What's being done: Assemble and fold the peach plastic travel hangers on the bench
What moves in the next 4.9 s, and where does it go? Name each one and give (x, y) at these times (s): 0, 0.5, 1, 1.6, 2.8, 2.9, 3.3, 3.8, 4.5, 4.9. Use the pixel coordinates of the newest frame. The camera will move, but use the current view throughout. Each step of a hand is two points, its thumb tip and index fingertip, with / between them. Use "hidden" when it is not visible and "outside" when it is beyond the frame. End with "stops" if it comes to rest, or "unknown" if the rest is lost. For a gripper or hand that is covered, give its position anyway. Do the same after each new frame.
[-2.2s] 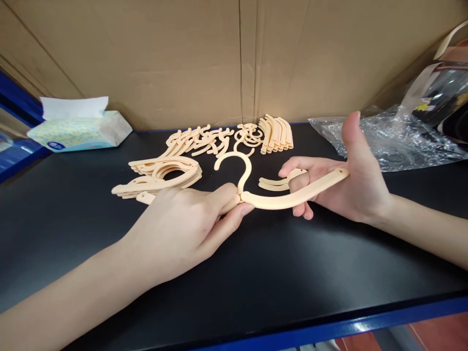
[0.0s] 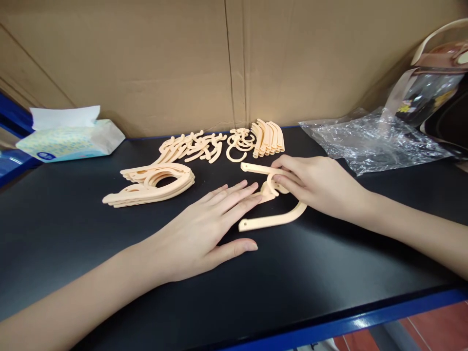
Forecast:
peach hanger body with hook and two folding arms: (300, 197) (307, 183) (304, 189) (304, 184) (314, 186) (314, 187) (314, 186) (313, 189) (312, 195) (317, 193)
peach notched hanger end piece: (266, 197) (245, 202) (238, 206) (239, 209) (243, 223) (243, 224) (239, 231) (241, 238) (240, 238) (242, 248)
peach notched hanger end piece: (267, 188) (246, 190) (241, 193) (234, 198) stops
left hand: (255, 243)/(266, 199) (245, 226)/(247, 202) (226, 206)/(233, 206) (222, 205)/(232, 207) (242, 224)/(231, 237) (243, 223)/(231, 237) (259, 242)/(235, 237) (260, 246)/(233, 245) (262, 245)/(232, 250) (263, 254)/(235, 260)
right hand: (279, 174)/(277, 175) (287, 163)/(283, 164) (273, 181)/(269, 178) (265, 216)/(269, 211) (264, 227)/(268, 222) (265, 230)/(268, 224) (263, 236)/(271, 229) (265, 238)/(272, 237) (264, 238)/(266, 240) (268, 246)/(269, 245)

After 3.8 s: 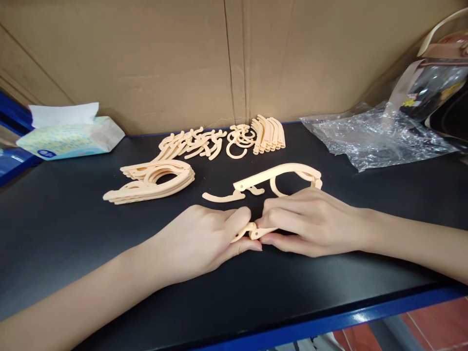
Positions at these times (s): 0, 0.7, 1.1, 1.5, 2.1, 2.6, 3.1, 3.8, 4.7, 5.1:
peach hanger body with hook and two folding arms: (313, 185) (312, 191) (317, 189) (318, 188) (316, 189) (316, 190) (316, 190) (315, 191) (306, 194) (305, 192)
peach notched hanger end piece: (240, 234) (239, 234) (241, 244) (240, 244) (240, 242) (241, 240) (247, 239) hidden (242, 239) (237, 242)
left hand: (259, 242)/(233, 241) (261, 241)/(231, 246) (262, 250)/(235, 256) (264, 255)/(234, 256) (258, 249)/(232, 253) (264, 247)/(231, 249) (261, 244)/(232, 251) (256, 243)/(234, 250) (250, 238)/(231, 252) (250, 236)/(230, 249)
right hand: (264, 234)/(271, 234) (263, 234)/(266, 236) (267, 242)/(268, 242) (271, 246)/(274, 246) (268, 244)/(271, 242) (266, 240)/(273, 240) (266, 242)/(274, 242) (265, 240)/(273, 241) (260, 247)/(273, 235) (260, 233)/(270, 234)

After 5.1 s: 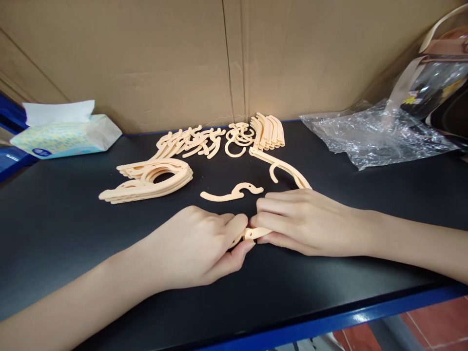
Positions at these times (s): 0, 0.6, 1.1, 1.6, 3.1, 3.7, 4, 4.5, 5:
peach hanger body with hook and two folding arms: (304, 191) (304, 190) (304, 189) (304, 189) (299, 187) (293, 189) (295, 189) (294, 189) (299, 191)
peach notched hanger end piece: (235, 242) (233, 241) (233, 240) (233, 239) (234, 241) (234, 251) (235, 252) (233, 254) (238, 259)
left hand: (248, 236)/(228, 249) (246, 236)/(226, 249) (245, 234)/(224, 249) (246, 234)/(223, 249) (259, 243)/(228, 252) (256, 255)/(230, 256) (255, 256)/(232, 255) (254, 254)/(230, 260) (253, 258)/(233, 266)
right hand: (258, 233)/(269, 234) (257, 234)/(266, 233) (258, 233)/(263, 233) (258, 232)/(262, 230) (260, 233)/(262, 229) (258, 240)/(267, 235) (260, 238)/(265, 234) (260, 237)/(264, 236) (261, 243)/(265, 237)

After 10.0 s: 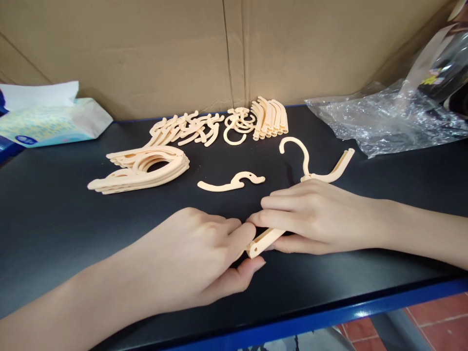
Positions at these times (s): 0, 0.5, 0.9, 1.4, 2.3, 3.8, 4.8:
peach hanger body with hook and two folding arms: (306, 178) (306, 180) (307, 180) (307, 181) (301, 181) (325, 176) (319, 177)
peach notched hanger end piece: (242, 252) (238, 251) (238, 251) (237, 252) (217, 260) hidden (239, 239)
left hand: (256, 247)/(232, 265) (249, 246)/(235, 261) (253, 243)/(235, 262) (254, 239)/(234, 263) (227, 267)/(229, 294) (237, 238)/(250, 243) (248, 233)/(242, 228)
right hand: (262, 238)/(263, 226) (262, 237)/(265, 227) (262, 238)/(266, 229) (262, 236)/(266, 227) (264, 277)/(260, 228) (271, 254)/(291, 221) (264, 244)/(275, 219)

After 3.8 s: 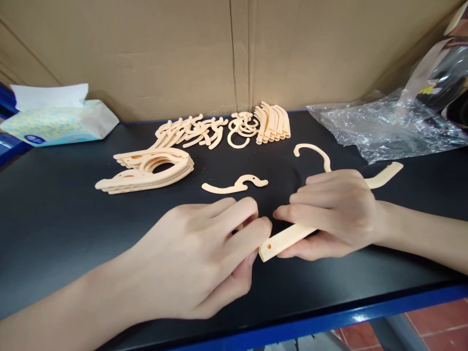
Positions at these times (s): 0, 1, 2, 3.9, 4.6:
peach hanger body with hook and two folding arms: (328, 180) (322, 181) (316, 186) (321, 208) (312, 200)
peach notched hanger end piece: hidden (243, 240) (258, 264) hidden (251, 289)
left hand: (243, 239)/(255, 244) (252, 234)/(246, 229) (292, 313)/(233, 278) (269, 293)/(234, 317) (269, 294)/(234, 279)
right hand: (275, 255)/(294, 224) (268, 246)/(278, 222) (283, 285)/(283, 232) (312, 331)/(292, 234) (285, 280)/(278, 223)

